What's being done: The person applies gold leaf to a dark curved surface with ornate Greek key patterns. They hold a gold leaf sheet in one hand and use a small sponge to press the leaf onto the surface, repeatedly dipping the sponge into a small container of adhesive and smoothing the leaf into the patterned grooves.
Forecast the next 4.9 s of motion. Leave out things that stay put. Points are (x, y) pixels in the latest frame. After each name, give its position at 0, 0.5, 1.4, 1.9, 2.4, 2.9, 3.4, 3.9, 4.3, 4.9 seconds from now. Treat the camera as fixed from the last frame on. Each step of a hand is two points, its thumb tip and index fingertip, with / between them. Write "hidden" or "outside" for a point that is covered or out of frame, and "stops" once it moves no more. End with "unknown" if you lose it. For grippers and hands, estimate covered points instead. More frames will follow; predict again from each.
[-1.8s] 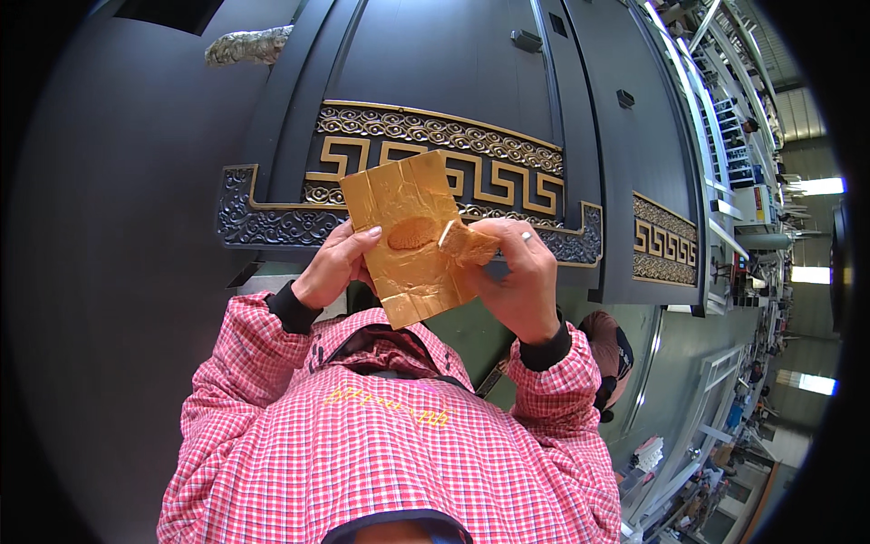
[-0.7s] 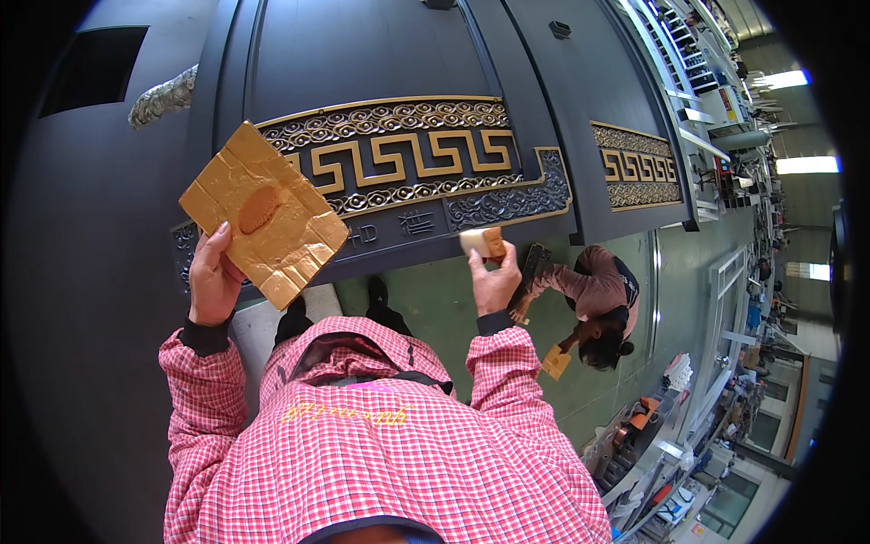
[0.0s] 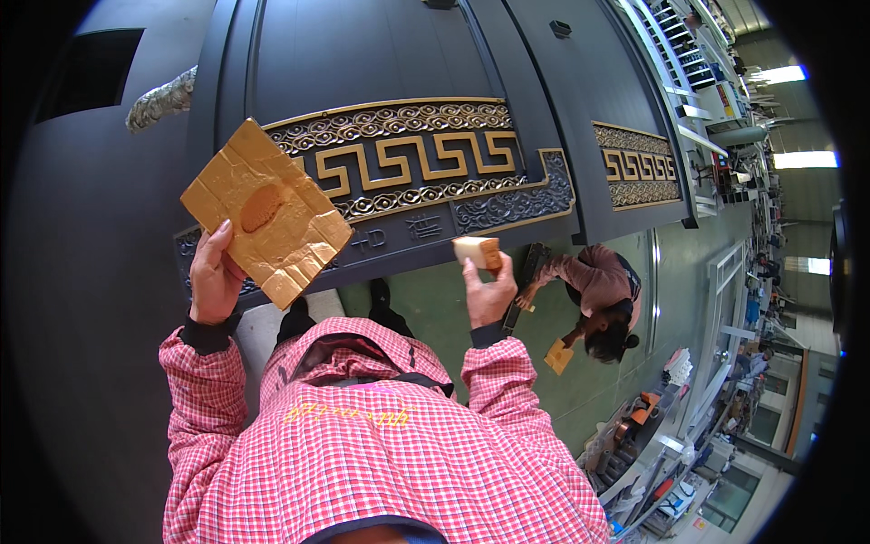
gold-coated cardboard sheet: (266, 212) (261, 208) (251, 199) (231, 204) (212, 210) (204, 262) (214, 263) (197, 234) (193, 234) (174, 236)
small gold-stained sponge: (477, 253) (436, 262) (463, 254) (431, 262) (378, 278) (241, 272) (221, 279) (460, 268) (450, 257) (422, 267)
left hand: (220, 221)/(237, 207) (214, 219)/(234, 205) (206, 206)/(227, 192) unknown
right hand: (467, 261)/(488, 252) (434, 270)/(457, 257) (450, 262)/(472, 255) (418, 272)/(441, 263) (368, 288)/(392, 278) (244, 292)/(247, 262) (238, 291)/(225, 262) (447, 274)/(472, 268) (440, 264)/(465, 257) (409, 273)/(435, 267)

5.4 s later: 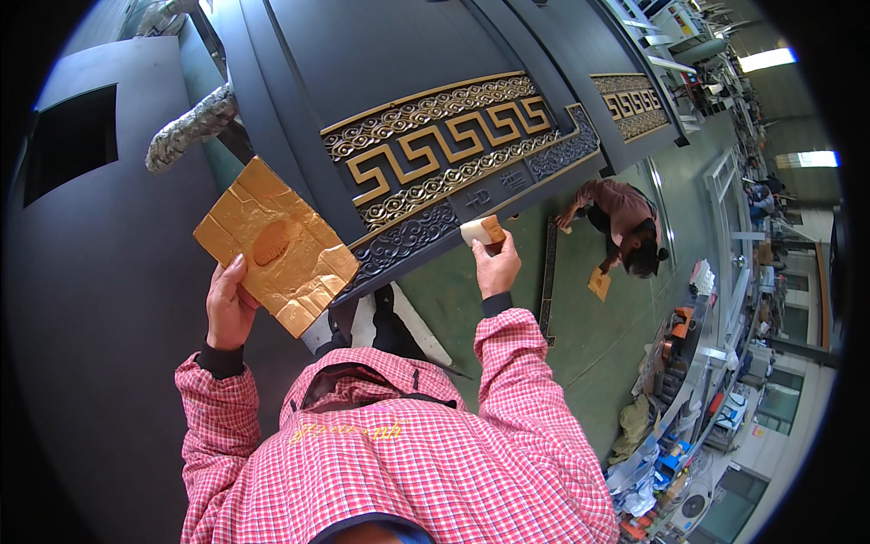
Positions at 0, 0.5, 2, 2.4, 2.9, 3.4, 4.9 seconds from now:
gold-coated cardboard sheet: (275, 245) (268, 255) (333, 258) (350, 249) (360, 258) (356, 258) (357, 251)
small gold-stained sponge: (483, 233) (440, 255) (464, 209) (536, 171) (520, 169) (512, 169) (527, 175)
left hand: (234, 257)/(251, 239) (226, 266)/(242, 248) (296, 268)/(310, 245) (313, 275)/(324, 253) (330, 290)/(331, 264) (326, 292)/(329, 265) (328, 281)/(331, 255)
right hand: (474, 241)/(491, 229) (437, 264)/(453, 249) (472, 226)/(473, 195) (536, 180)/(540, 161) (522, 177)/(521, 159) (515, 174)/(511, 159) (530, 181)/(528, 165)

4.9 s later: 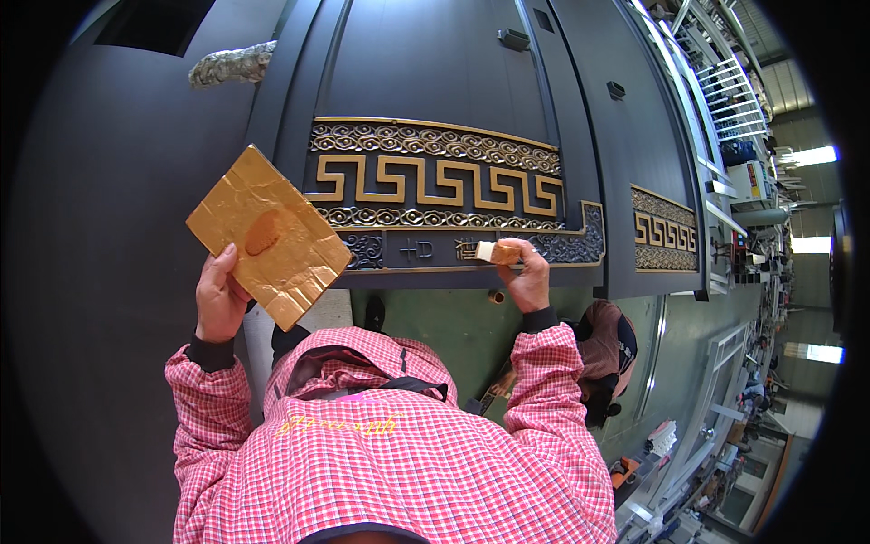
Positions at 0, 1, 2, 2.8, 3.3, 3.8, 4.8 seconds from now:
small gold-stained sponge: (498, 253) (493, 243) (500, 254) (512, 242) (499, 248) (497, 243) (502, 249)
right hand: (500, 261)/(503, 242) (495, 252)/(499, 234) (505, 261)/(509, 243) (512, 252)/(518, 233) (499, 259)/(501, 239) (499, 253)/(500, 233) (504, 259)/(507, 239)

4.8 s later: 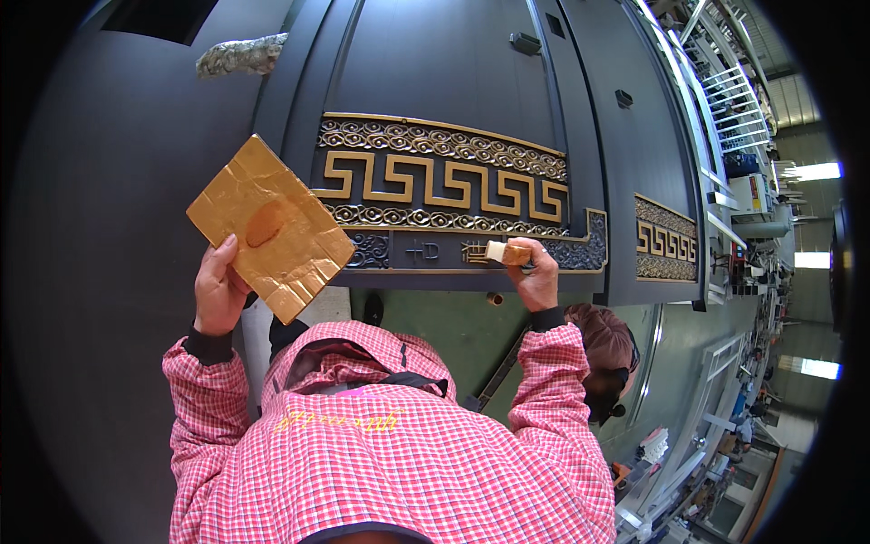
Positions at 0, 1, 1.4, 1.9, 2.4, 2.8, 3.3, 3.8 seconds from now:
gold-coated cardboard sheet: (269, 227) (335, 254) (321, 253) (279, 244) (273, 244) stops
small gold-stained sponge: (507, 253) (371, 236) (409, 221) (441, 251) (442, 243) (432, 248) (437, 243) (442, 238)
left hand: (224, 239)/(244, 221) (295, 255)/(317, 236) (277, 253)/(300, 235) (235, 251)/(258, 233) (230, 251)/(251, 233) stops
right hand: (508, 262)/(512, 243) (390, 249)/(372, 214) (422, 232)/(409, 201) (447, 256)/(444, 235) (449, 252)/(444, 231) (443, 252)/(437, 231) (446, 250)/(441, 229) (450, 247)/(444, 226)

